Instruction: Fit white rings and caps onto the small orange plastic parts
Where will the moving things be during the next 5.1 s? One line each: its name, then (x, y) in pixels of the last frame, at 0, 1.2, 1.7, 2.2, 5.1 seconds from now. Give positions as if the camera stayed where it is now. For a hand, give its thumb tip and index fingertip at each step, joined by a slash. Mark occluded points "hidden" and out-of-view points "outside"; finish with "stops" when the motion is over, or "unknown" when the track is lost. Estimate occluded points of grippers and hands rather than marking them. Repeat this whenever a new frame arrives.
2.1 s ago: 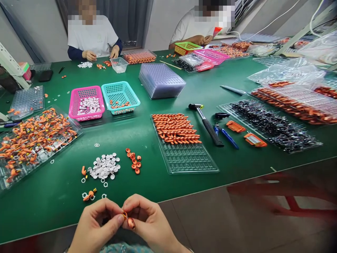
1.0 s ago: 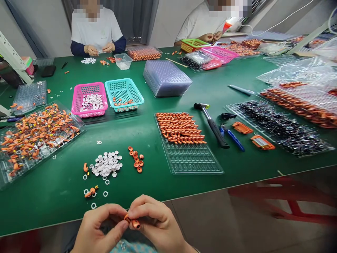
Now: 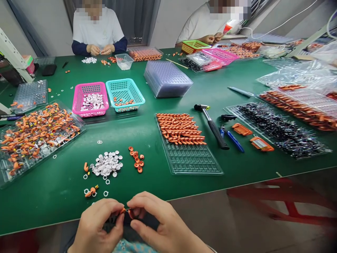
left hand: (120, 213)/(125, 212) (115, 213)/(124, 214) (120, 214)/(124, 213) (127, 220)/(120, 222) (134, 209)/(133, 237)
right hand: (133, 222)/(125, 212) (128, 217)/(125, 213) (128, 216)/(126, 212) (128, 221)/(125, 218) (131, 216)/(126, 210)

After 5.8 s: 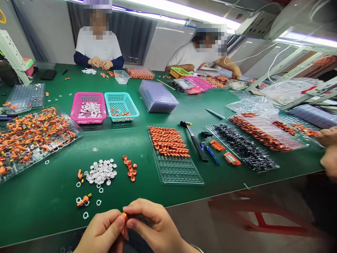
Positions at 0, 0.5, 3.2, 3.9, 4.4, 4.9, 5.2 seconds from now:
orange earbud-shaped plastic part: (124, 218) (125, 223) (125, 208) (127, 215) hidden hidden hidden
left hand: (125, 212)/(124, 237) (129, 223)/(121, 249) (127, 204)/(127, 225) (125, 217)/(128, 219) unknown
right hand: (126, 222)/(121, 215) (128, 228)/(122, 221) (129, 214)/(123, 207) (130, 219)/(129, 213) (161, 146)/(157, 147) (146, 156)/(141, 156) (100, 196)/(93, 198)

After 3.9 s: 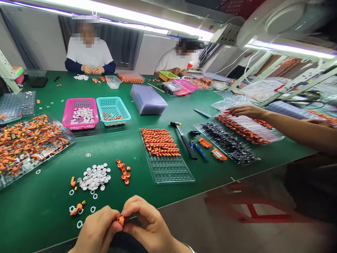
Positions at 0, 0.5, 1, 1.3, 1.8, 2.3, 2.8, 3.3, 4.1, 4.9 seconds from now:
orange earbud-shaped part with wired speaker: (77, 209) (77, 209) (77, 209) (77, 209) (86, 217) (99, 223) (107, 224) (107, 225) (109, 226) (127, 213)
right hand: (122, 225)/(122, 218) (153, 148)/(149, 150) (138, 159)/(133, 160) (94, 204)/(86, 206) (93, 216)/(83, 218) (99, 230)/(102, 234) (105, 221)/(99, 222) (103, 223)/(99, 231) (106, 222)/(103, 231) (118, 216)/(120, 219)

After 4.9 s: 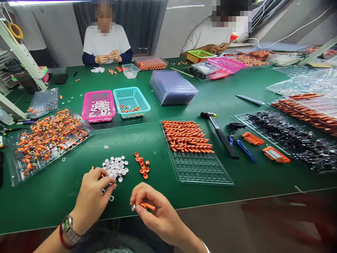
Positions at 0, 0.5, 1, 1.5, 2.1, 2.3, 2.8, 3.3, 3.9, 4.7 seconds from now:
orange earbud-shaped part with wired speaker: (146, 206) (146, 205) (133, 216) (132, 221) (135, 207) (134, 208) (134, 209) (134, 211) (135, 215) (177, 196)
small white ring: hidden hidden (116, 191) (116, 193) (121, 206) (121, 207) (121, 208) (121, 211) (122, 214) (166, 192)
left hand: (113, 184)/(115, 185) (113, 178)/(117, 179) (116, 194)/(115, 192) (117, 198)/(118, 188) (123, 210)/(123, 206) (123, 210)/(124, 207) (121, 213)/(119, 200) (119, 214)/(112, 200) (119, 213)/(111, 208) (145, 170)/(149, 177)
right hand: (136, 207)/(139, 210) (138, 205)/(138, 208) (128, 213)/(124, 218) (126, 219)/(121, 224) (127, 206)/(130, 213) (127, 207)/(129, 214) (125, 207)/(128, 213) (126, 211)/(122, 214) (129, 219)/(126, 218) (169, 190)/(168, 197)

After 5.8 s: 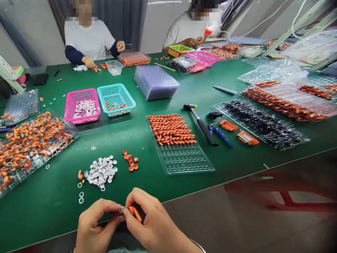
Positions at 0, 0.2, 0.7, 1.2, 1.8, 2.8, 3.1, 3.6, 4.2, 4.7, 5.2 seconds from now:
orange earbud-shaped part with wired speaker: (134, 212) (134, 213) (133, 211) (133, 211) (134, 215) (123, 214) (123, 215) (122, 221) (126, 224) (126, 221) (126, 224)
round orange cap: (119, 213) (119, 213) (120, 213) (120, 213) (120, 217) (119, 213) (118, 213) (120, 222) (125, 224) (125, 218) (125, 219)
left hand: (120, 213)/(122, 213) (119, 214)/(121, 213) (120, 214)/(121, 213) (118, 216)/(121, 213) (120, 221)/(123, 220) (123, 216)/(119, 214) (121, 216)/(118, 213) (123, 228)/(123, 217) (127, 230)/(128, 217) (117, 223)/(123, 219) (115, 227)/(124, 222)
right hand: (128, 209)/(131, 216) (128, 211)/(131, 217) (127, 213)/(127, 213) (127, 210)/(127, 217) (126, 217)/(128, 218) (119, 210)/(120, 216) (120, 211)/(119, 216) (120, 223)/(120, 222) (129, 230)/(120, 223) (128, 222)/(123, 214) (128, 226)/(125, 217)

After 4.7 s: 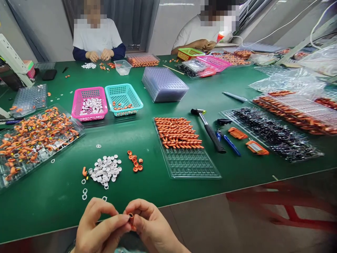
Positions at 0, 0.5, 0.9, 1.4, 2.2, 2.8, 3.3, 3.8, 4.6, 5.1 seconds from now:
orange earbud-shaped part with wired speaker: (131, 219) (131, 223) (131, 221) (130, 222) (136, 230) (123, 224) (126, 222) (123, 227) (124, 222) (125, 218)
round orange cap: (130, 216) (130, 218) (130, 219) hidden hidden (119, 211) (120, 208) (115, 216) hidden hidden
left hand: (122, 220)/(129, 217) (119, 224)/(130, 220) (120, 220)/(128, 218) (117, 220)/(127, 216) (122, 230)/(132, 230) (119, 211)/(123, 210) (122, 216)/(117, 205) (123, 200)/(121, 219) (124, 214)/(123, 219) (121, 234)/(131, 228)
right hand: (133, 221)/(128, 212) (133, 224)/(130, 215) (132, 222)/(129, 214) (132, 222)/(128, 212) (127, 235)/(129, 232) (127, 230)/(120, 214) (129, 226)/(128, 215) (124, 242)/(128, 220) (119, 232)/(127, 221) (122, 227)/(124, 211)

